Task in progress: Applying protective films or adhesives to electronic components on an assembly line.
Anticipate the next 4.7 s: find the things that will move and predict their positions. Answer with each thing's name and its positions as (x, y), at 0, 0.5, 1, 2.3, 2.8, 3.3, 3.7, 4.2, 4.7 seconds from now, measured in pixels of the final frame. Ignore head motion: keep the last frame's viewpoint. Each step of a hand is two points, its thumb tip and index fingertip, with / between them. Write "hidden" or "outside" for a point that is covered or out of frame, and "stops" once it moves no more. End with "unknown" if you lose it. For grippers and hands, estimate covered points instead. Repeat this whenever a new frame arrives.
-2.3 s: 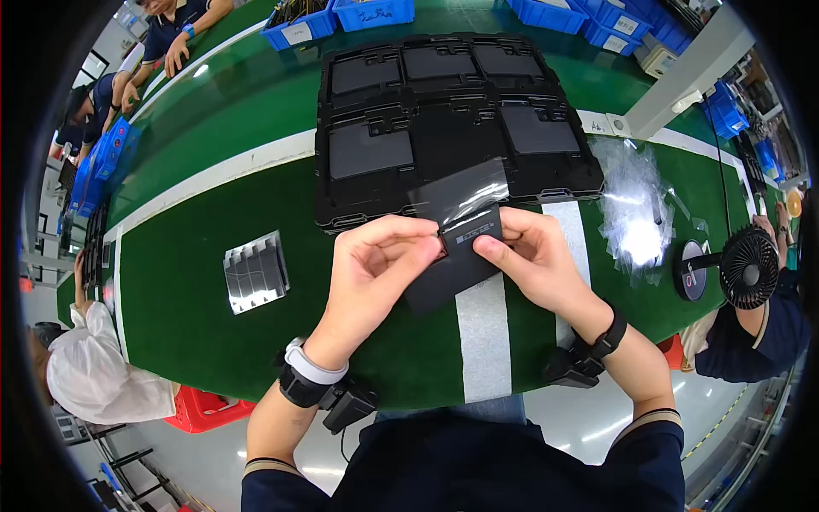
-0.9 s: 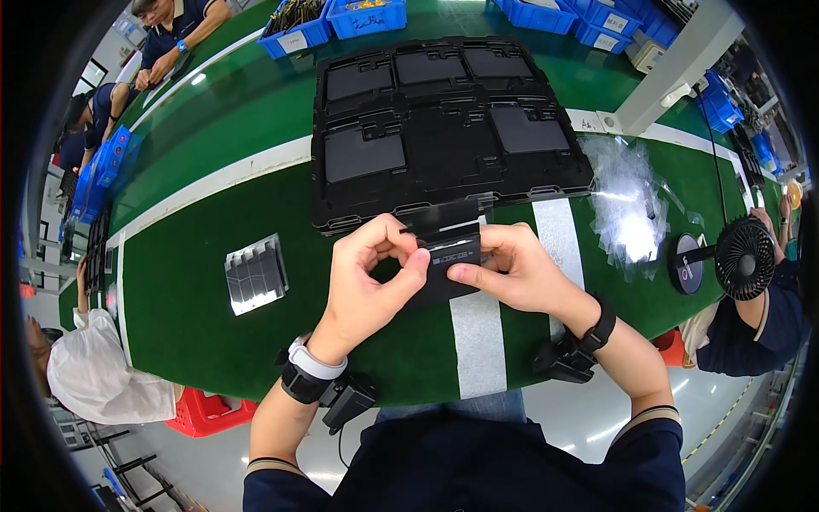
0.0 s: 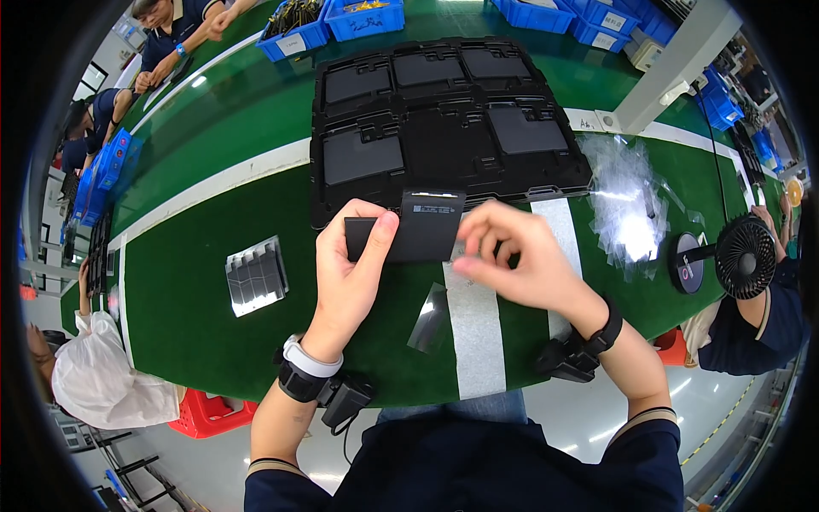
black L-shaped battery: (412, 234) (430, 254) (426, 262) (457, 258) (459, 257) (479, 175) (467, 153) (447, 141) (447, 141)
clear film strip with black adhesive: (429, 319) (429, 319) (429, 319) (429, 319) (429, 319) (429, 319) (429, 319) (434, 308) (437, 302)
left hand: (396, 216)/(393, 226) (417, 233)/(411, 243) (409, 237)/(405, 248) (411, 234)/(436, 243) (430, 259)/(424, 198) (432, 250)/(410, 194) (431, 295)/(431, 273) (429, 298)/(427, 278) (433, 294)/(433, 273)
right hand: (461, 274)/(463, 260) (471, 252)/(463, 217) (465, 265)/(452, 228) (457, 266)/(449, 246) (453, 245)/(449, 216) (494, 194)/(505, 149) (493, 188)/(500, 171) (479, 205)/(485, 161) (474, 208)/(487, 148)

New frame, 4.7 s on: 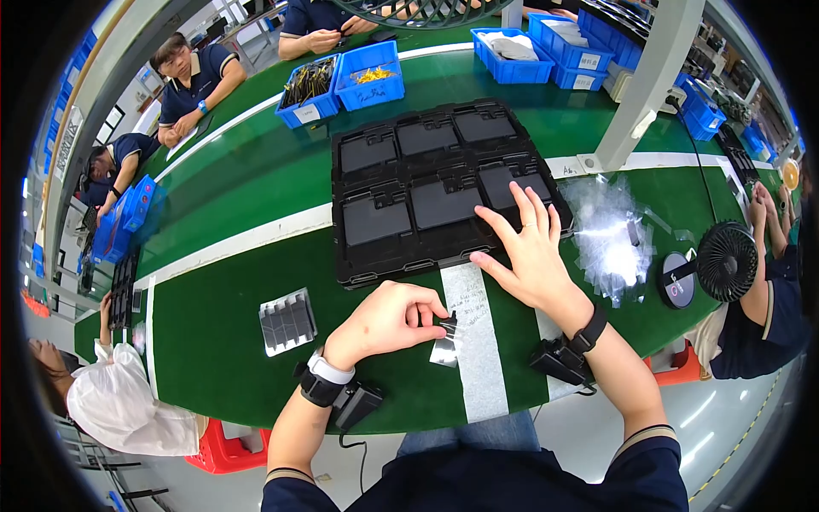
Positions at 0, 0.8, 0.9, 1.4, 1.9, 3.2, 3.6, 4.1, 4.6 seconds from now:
black L-shaped battery: (375, 220) (375, 220) (375, 220) (375, 220) (375, 220) (375, 220) (368, 219) (445, 287) (441, 286)
clear film strip with black adhesive: (445, 340) (455, 303) (455, 301) (461, 308) (466, 316) (462, 338) (467, 348) stops
left hand: (442, 335)/(441, 317) (448, 311)/(438, 304) (450, 312)/(441, 300) (452, 312)/(451, 306) (456, 314)/(453, 309) (457, 332)/(452, 315) (466, 339)/(459, 325) (416, 275)/(398, 262) (433, 286)/(425, 274)
right hand: (473, 259)/(481, 205) (469, 301)/(462, 281) (469, 300)/(460, 282) (465, 298)/(461, 294) (462, 307)/(462, 299) (401, 232)/(406, 204) (394, 226)/(402, 189) (457, 299)/(466, 281) (459, 290)/(462, 274)

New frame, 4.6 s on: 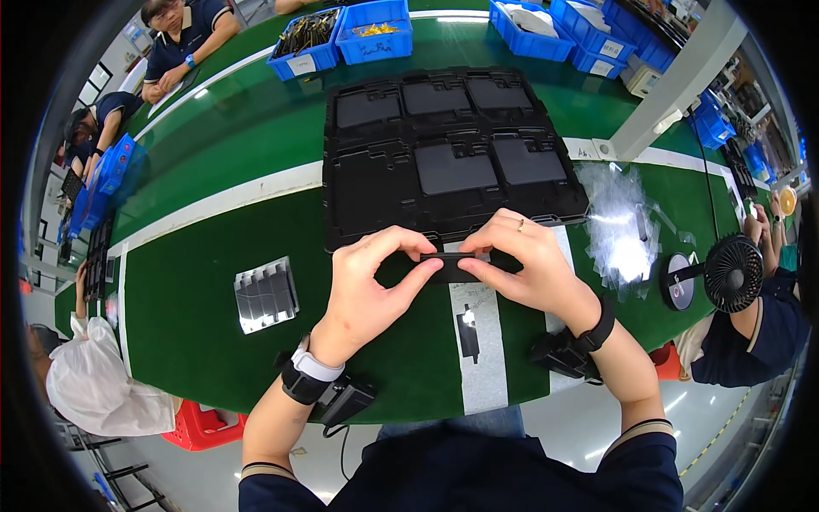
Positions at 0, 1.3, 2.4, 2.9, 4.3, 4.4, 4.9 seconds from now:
black L-shaped battery: (450, 265) (450, 264) (450, 265) (448, 266) (517, 349) (516, 353) (522, 354)
clear film strip with black adhesive: (467, 333) (467, 333) (467, 333) (467, 333) (465, 337) (469, 340) (475, 347)
left hand: (434, 262)/(427, 248) (430, 254)/(428, 249) (432, 258)/(431, 242) (429, 259)/(431, 248) (452, 330)/(453, 309) (455, 334)/(455, 313) (462, 342)/(460, 324)
right hand: (463, 268)/(468, 251) (464, 261)/(472, 251) (466, 260)/(465, 244) (461, 262)/(467, 254) (504, 376)/(508, 344) (499, 373)/(508, 344) (523, 403)/(507, 347)

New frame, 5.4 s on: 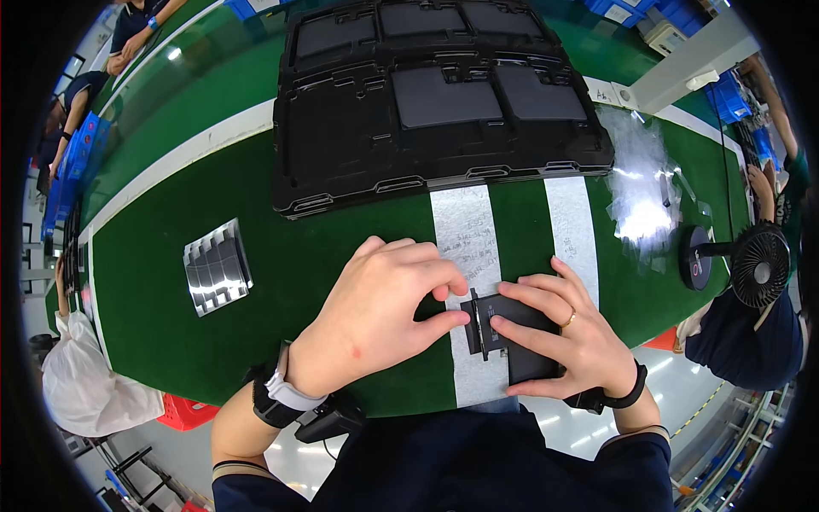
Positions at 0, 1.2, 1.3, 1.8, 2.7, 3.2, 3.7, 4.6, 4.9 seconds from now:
black L-shaped battery: (520, 338) (528, 320) (518, 304) (430, 210) (448, 255) (437, 247) (442, 247) (443, 265) (451, 228)
clear film strip with black adhesive: (473, 325) (477, 281) (464, 267) (436, 192) (462, 209) (458, 203) (466, 205) (453, 238) (483, 197)
left hand: (456, 321)/(454, 297) (477, 333)/(454, 277) (475, 350)/(448, 280) (410, 219)/(406, 185) (429, 253)/(424, 205) (431, 248)/(427, 206) (422, 232)/(421, 212) (417, 254)/(403, 255) (424, 221)/(421, 214)
right hand: (513, 389)/(496, 328) (500, 378)/(502, 285) (487, 369)/(498, 254) (465, 212)/(457, 180) (501, 213)/(486, 216) (465, 238)/(451, 219) (457, 247)/(443, 221) (452, 273)/(440, 249) (464, 236)/(449, 209)

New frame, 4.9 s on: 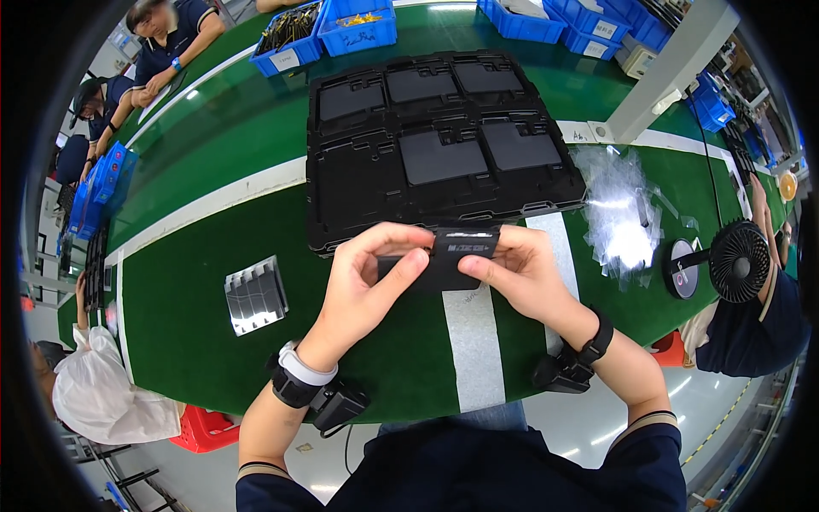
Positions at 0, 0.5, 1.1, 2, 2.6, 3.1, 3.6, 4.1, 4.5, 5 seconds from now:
black L-shaped battery: (447, 262) (407, 250) (425, 272) (425, 275) (447, 323) (449, 277) (438, 289) (338, 174) (357, 175) (357, 175)
clear film strip with black adhesive: (466, 236) (458, 239) (421, 324) (421, 324) (421, 324) (421, 324) (421, 324) (421, 324) (427, 319) (430, 323)
left hand: (425, 258)/(423, 253) (403, 237)/(400, 235) (415, 246)/(409, 251) (419, 257)/(411, 260) (436, 275)/(441, 288) (434, 270)/(434, 272) (422, 269)/(422, 277) (329, 199)/(304, 169) (358, 214)/(340, 197) (284, 217)/(282, 198)
right hand: (458, 268)/(446, 247) (487, 245)/(487, 250) (471, 271)/(456, 234) (460, 259)/(465, 261) (464, 297)/(451, 280) (467, 245)/(468, 261) (467, 282)/(448, 265) (470, 257)/(454, 238) (452, 298)/(440, 289) (447, 305)/(450, 299)

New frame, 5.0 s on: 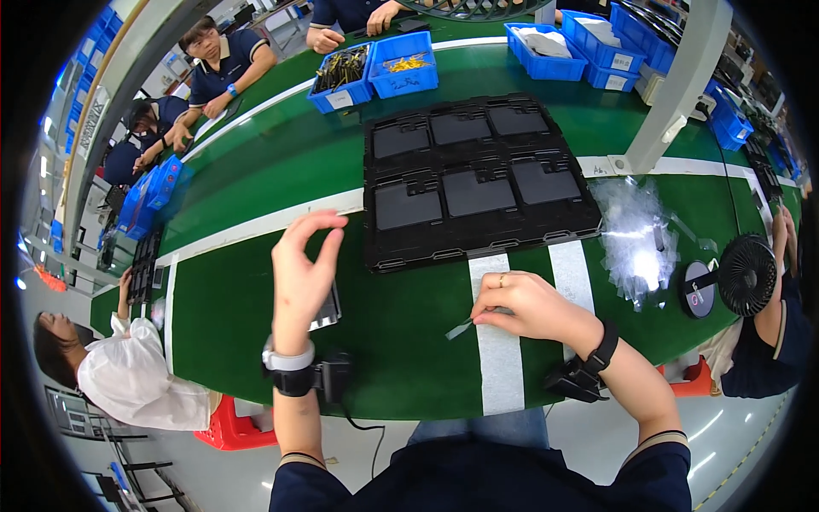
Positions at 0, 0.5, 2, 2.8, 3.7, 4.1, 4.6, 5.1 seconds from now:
black L-shaped battery: (517, 120) (517, 120) (517, 120) (517, 120) (519, 120) (514, 117) (484, 268) (476, 269)
clear film strip with black adhesive: (461, 329) (456, 303) (614, 182) (621, 189) hidden hidden hidden hidden
clear sheet of black adhesive strips: (325, 307) (310, 302) (464, 318) (467, 326) (469, 332) stops
left hand: (342, 238)/(340, 222) (314, 298)/(302, 279) (475, 314)/(477, 278) (477, 324)/(478, 295) (477, 332)/(481, 305) (484, 336)/(490, 313) (463, 273)/(457, 249) (460, 266)/(461, 256)
right hand: (479, 321)/(482, 316) (476, 296)/(479, 293) (611, 185)/(610, 182) (622, 189)/(628, 198) (541, 141)/(542, 121) (527, 132)/(533, 109) (494, 277)/(497, 257) (491, 264)/(497, 251)

